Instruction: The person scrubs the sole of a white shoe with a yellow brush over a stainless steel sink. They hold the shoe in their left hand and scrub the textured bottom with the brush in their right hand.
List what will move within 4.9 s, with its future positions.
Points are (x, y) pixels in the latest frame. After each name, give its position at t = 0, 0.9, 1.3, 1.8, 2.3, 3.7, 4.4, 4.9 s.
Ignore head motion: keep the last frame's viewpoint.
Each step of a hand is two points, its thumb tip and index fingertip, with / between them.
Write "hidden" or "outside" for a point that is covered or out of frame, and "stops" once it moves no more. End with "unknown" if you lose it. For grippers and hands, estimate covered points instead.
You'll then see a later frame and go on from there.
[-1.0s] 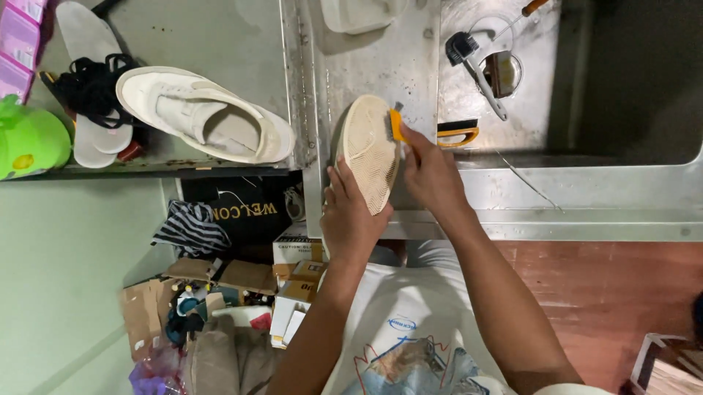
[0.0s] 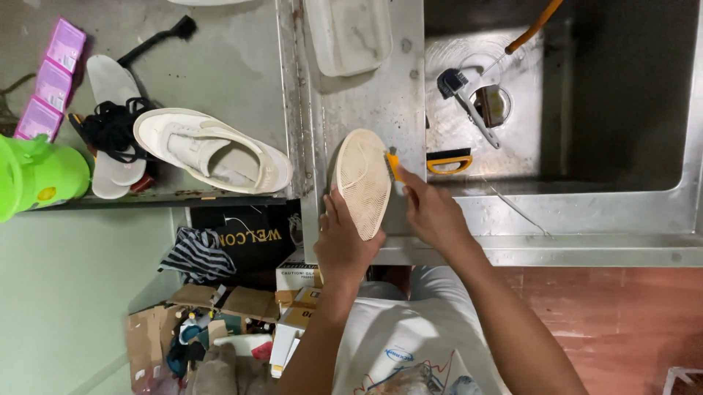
small yellow handled brush: (393, 167) (391, 163) (392, 155) (392, 148) (372, 149) (373, 139) (380, 137) (363, 133)
right hand: (408, 189)/(397, 170) (411, 185)/(397, 168) (432, 174)/(401, 156) (431, 144)/(396, 143) (414, 146)/(380, 149) (409, 147)/(380, 137) (403, 150)/(386, 141) (406, 144)/(376, 136)

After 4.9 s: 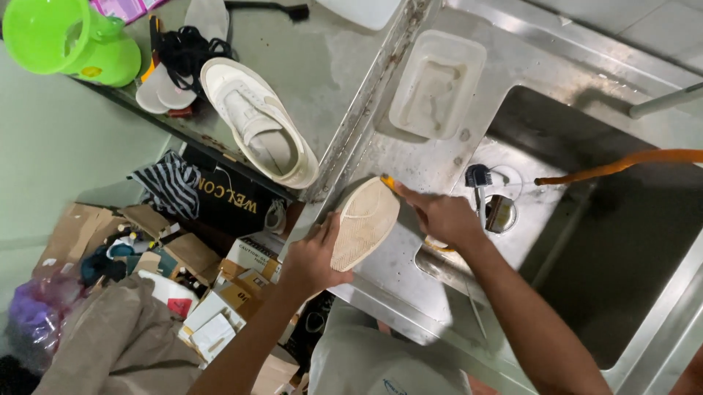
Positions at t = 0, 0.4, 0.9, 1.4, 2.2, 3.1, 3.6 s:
small yellow handled brush: (391, 183) (376, 183) (402, 197) (401, 196) (396, 187) (403, 194) (397, 196)
right hand: (420, 213)/(400, 192) (414, 202)/(386, 187) (437, 212)/(413, 197) (431, 210)/(409, 195) (422, 206)/(402, 190) (426, 210)/(408, 196) (419, 213)/(403, 195)

